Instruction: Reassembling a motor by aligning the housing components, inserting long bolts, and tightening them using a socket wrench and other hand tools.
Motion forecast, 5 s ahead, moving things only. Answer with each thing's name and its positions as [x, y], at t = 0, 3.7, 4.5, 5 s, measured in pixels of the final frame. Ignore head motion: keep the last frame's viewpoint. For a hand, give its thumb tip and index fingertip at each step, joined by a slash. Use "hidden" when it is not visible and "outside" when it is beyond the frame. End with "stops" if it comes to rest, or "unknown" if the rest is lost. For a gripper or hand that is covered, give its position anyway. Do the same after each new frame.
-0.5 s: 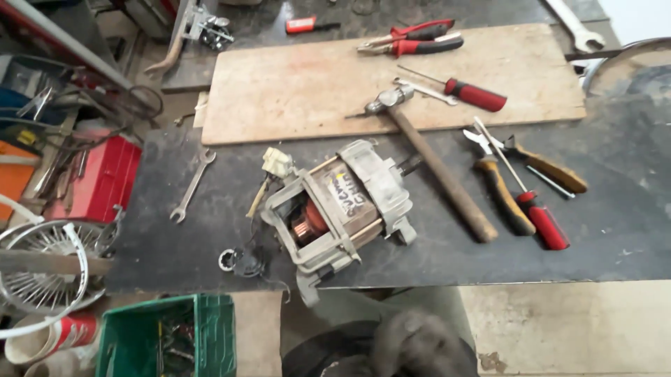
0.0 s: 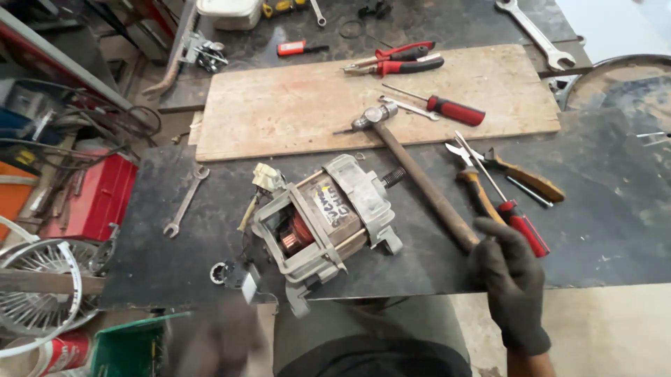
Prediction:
blue tin can: hidden [626, 46] outside [663, 214]
ratchet with red and black handle: [248, 288] [309, 116] stops
left hand: [241, 292]/[255, 259] [278, 245]/[261, 231] outside/[455, 374] [447, 335]/[441, 306]
right hand: [490, 244]/[481, 225] outside outside [652, 231]/outside

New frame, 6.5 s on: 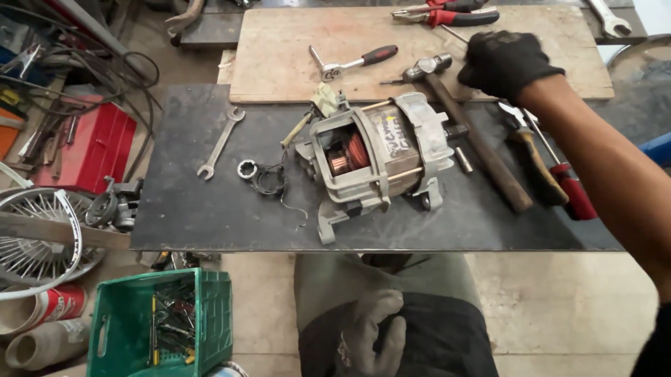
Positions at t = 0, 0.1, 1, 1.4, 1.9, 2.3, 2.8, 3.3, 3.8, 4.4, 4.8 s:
small combination wrench: hidden hidden [374, 238] [383, 238] [395, 236] [424, 235] [431, 230] [412, 237] [422, 237] [402, 233] [404, 234]
left hand: [396, 319]/[396, 303] [385, 315]/[385, 301] [358, 191]/[356, 183] [364, 190]/[358, 183] [376, 183]/[360, 177] [363, 185]/[358, 178] [351, 187]/[349, 181] [341, 190]/[341, 185] [343, 190]/[342, 187] [350, 187]/[348, 182] [353, 187]/[351, 183]
right hand: [469, 74]/[480, 62] [484, 60]/[500, 60] [383, 231]/[368, 237] [388, 233]/[376, 238] [390, 235]/[380, 226] [425, 236]/[405, 237] [430, 224]/[435, 233] [396, 245]/[406, 232] [406, 238]/[415, 255] [388, 248]/[392, 225] [386, 247]/[383, 218]

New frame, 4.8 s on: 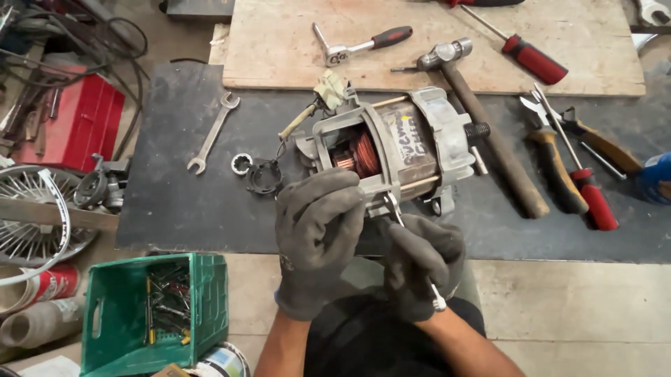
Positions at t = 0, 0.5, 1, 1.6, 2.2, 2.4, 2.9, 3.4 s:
small combination wrench: [414, 249] [409, 250] [416, 254] [415, 243] [413, 241] [407, 236] [399, 228] [393, 220]
electric motor: [390, 150] [392, 145] [388, 152] [376, 154] [371, 158] [373, 156] [366, 160] [376, 153]
left hand: [360, 197]/[359, 194] [362, 196]/[358, 193] [361, 225]/[362, 228] [341, 203]/[344, 179] [349, 196]/[337, 185] [353, 196]/[342, 186] [343, 197]/[334, 188] [349, 196]/[343, 182]
right hand: [394, 263]/[391, 230] [396, 249]/[395, 232] [417, 273]/[418, 241] [431, 283]/[418, 264] [426, 275]/[411, 258] [407, 278]/[407, 257] [400, 261]/[396, 247] [391, 261]/[378, 237]

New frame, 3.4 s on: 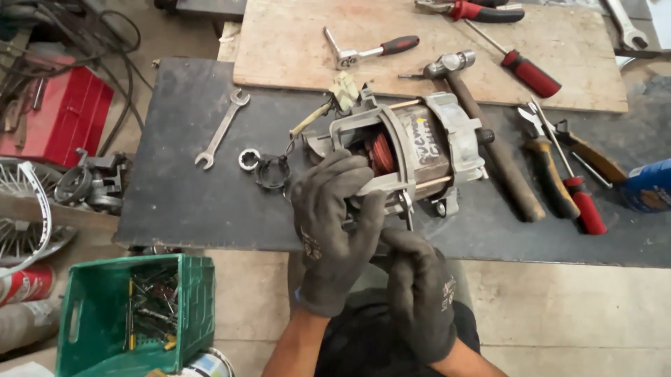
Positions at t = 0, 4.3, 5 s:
small combination wrench: [409, 218] [524, 143] [524, 143]
electric motor: [404, 150] [426, 145] [426, 145]
right hand: [406, 257]/[393, 234] outside outside

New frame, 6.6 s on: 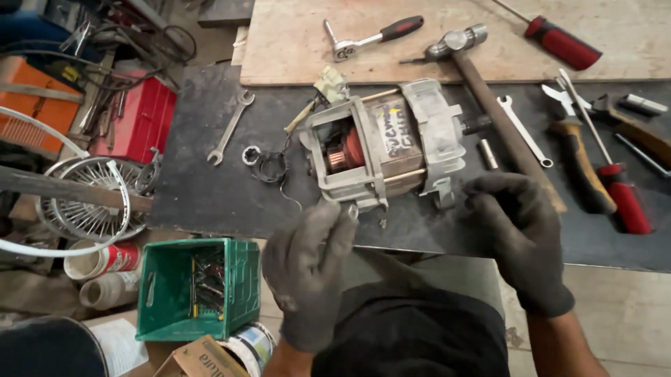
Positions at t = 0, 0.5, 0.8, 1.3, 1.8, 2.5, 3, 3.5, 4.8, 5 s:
slim steel socket: [352, 213] [359, 194] [356, 194] [352, 193] [346, 193] [349, 192] [346, 196] [354, 193] [486, 230] [478, 183]
left hand: [356, 222]/[338, 211] [358, 204]/[338, 199] [350, 203]/[334, 201] [342, 201]/[325, 204] [341, 199]/[320, 202] [336, 195]/[329, 216] [335, 199]/[322, 214] [338, 196]/[326, 213] [485, 258]/[478, 245] [493, 216]/[502, 217]
right hand: [479, 199]/[480, 187] [478, 205]/[478, 196] [479, 206]/[478, 197] [479, 206]/[478, 197] [480, 206]/[478, 196] [477, 208]/[475, 198] [476, 208]/[475, 199] [480, 208]/[478, 198] [602, 280]/[603, 277] outside

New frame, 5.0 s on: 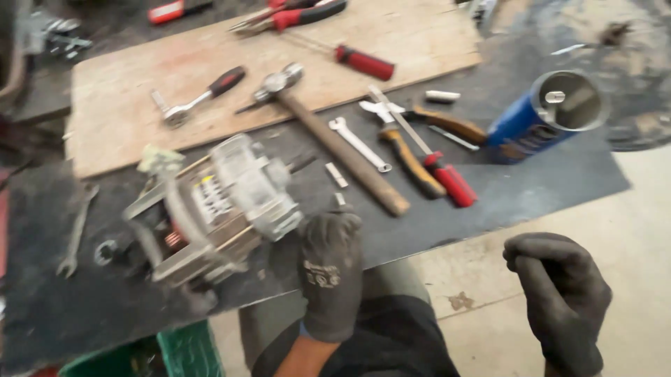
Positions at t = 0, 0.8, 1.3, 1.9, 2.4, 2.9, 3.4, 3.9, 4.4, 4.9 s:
long shiny steel socket: hidden hidden [577, 178] [263, 307] [199, 273] [194, 271] [195, 270] [194, 271] [203, 270] [194, 275]
left hand: [353, 231]/[359, 229] [366, 223]/[365, 214] [367, 237]/[363, 227] [241, 329]/[236, 318] [185, 294]/[171, 285] [183, 283]/[179, 310] [184, 280]/[169, 301] [186, 283]/[170, 298] [189, 283]/[174, 294] [189, 289]/[178, 314]
right hand: [519, 257]/[520, 248] [574, 97]/[573, 101] [595, 174]/[565, 157] [294, 285]/[287, 275] [326, 250]/[322, 242] [319, 257]/[315, 249] stops

